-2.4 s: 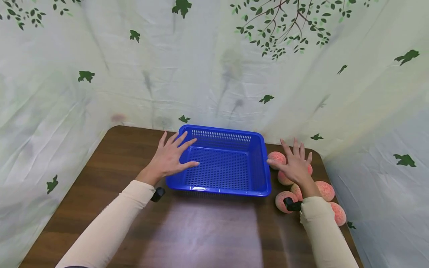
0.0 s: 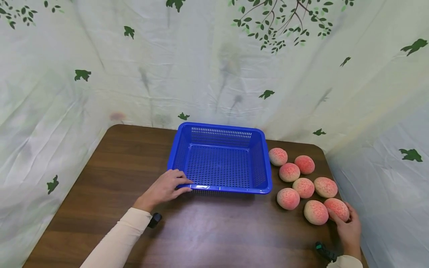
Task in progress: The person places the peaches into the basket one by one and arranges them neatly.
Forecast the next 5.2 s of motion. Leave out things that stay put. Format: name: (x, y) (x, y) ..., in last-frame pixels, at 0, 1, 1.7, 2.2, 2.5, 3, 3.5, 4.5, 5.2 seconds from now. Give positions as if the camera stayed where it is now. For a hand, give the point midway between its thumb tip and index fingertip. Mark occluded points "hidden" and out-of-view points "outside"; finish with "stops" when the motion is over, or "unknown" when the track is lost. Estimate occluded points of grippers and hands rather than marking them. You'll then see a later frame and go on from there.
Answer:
pink and cream peach: (337, 210) (345, 192) (283, 145) (241, 132) (221, 131) (203, 137) (199, 142) (192, 146) (194, 146)
right hand: (333, 204) (342, 188) (279, 141) (234, 129) (215, 128) (198, 136) (194, 140) (188, 143) (207, 133)

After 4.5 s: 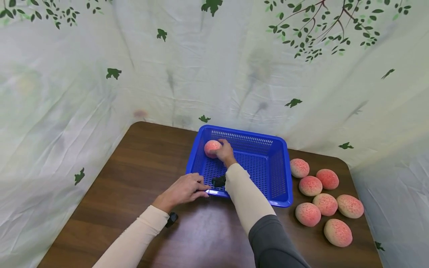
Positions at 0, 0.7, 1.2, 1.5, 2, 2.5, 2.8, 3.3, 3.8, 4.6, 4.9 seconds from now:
pink and cream peach: (338, 233) (338, 233) (338, 233) (338, 233) (338, 233) (338, 233) (338, 233) (338, 233) (347, 233) (356, 230) (364, 226)
right hand: (208, 145) (229, 137) (260, 140) (284, 149) (324, 171) (347, 198) (345, 209) (334, 220) (333, 226) (346, 225) (354, 221)

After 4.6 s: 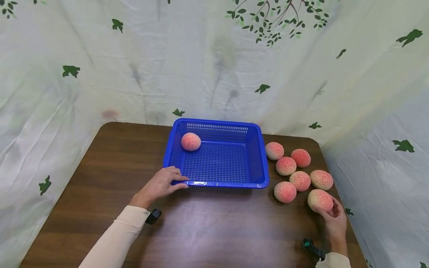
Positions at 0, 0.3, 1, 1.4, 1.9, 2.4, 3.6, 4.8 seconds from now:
pink and cream peach: (320, 201) (325, 196) (306, 172) (288, 156) (267, 140) (247, 133) (213, 142) (209, 143)
right hand: (316, 198) (322, 194) (304, 170) (284, 154) (264, 139) (243, 131) (209, 141) (204, 141)

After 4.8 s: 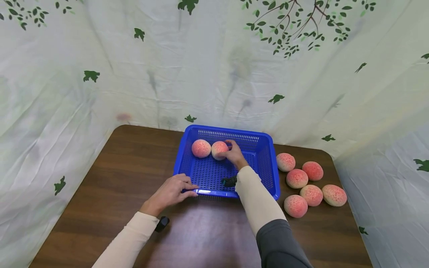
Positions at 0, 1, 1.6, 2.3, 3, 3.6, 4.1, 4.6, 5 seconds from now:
pink and cream peach: (296, 206) (296, 206) (296, 206) (296, 206) (298, 205) (298, 206) (299, 206) (302, 202) (303, 192)
right hand: (215, 147) (256, 144) (286, 162) (295, 189) (291, 200) (291, 201) (292, 202) (296, 199) (297, 188)

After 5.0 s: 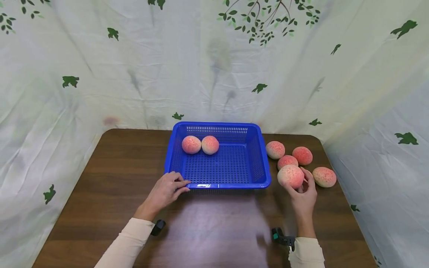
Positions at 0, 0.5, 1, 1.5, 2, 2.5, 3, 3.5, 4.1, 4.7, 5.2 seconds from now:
pink and cream peach: (290, 177) (272, 158) (249, 141) (236, 137) (233, 143) (228, 145) stops
right hand: (285, 174) (268, 155) (244, 137) (230, 134) (228, 141) (224, 144) (221, 144) (221, 145) (228, 142) (251, 140) (283, 149)

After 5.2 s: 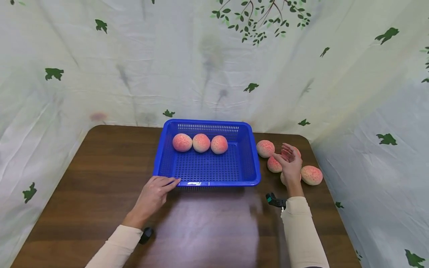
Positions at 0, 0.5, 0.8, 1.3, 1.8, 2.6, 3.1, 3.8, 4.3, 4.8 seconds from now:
pink and cream peach: (284, 178) (284, 178) (284, 178) (291, 177) (290, 178) (298, 173) (289, 160) (247, 142) (215, 139) (192, 145)
right hand: (273, 148) (291, 166) (290, 172) (285, 174) (286, 174) (295, 167) (285, 155) (242, 138) (208, 135) (186, 142)

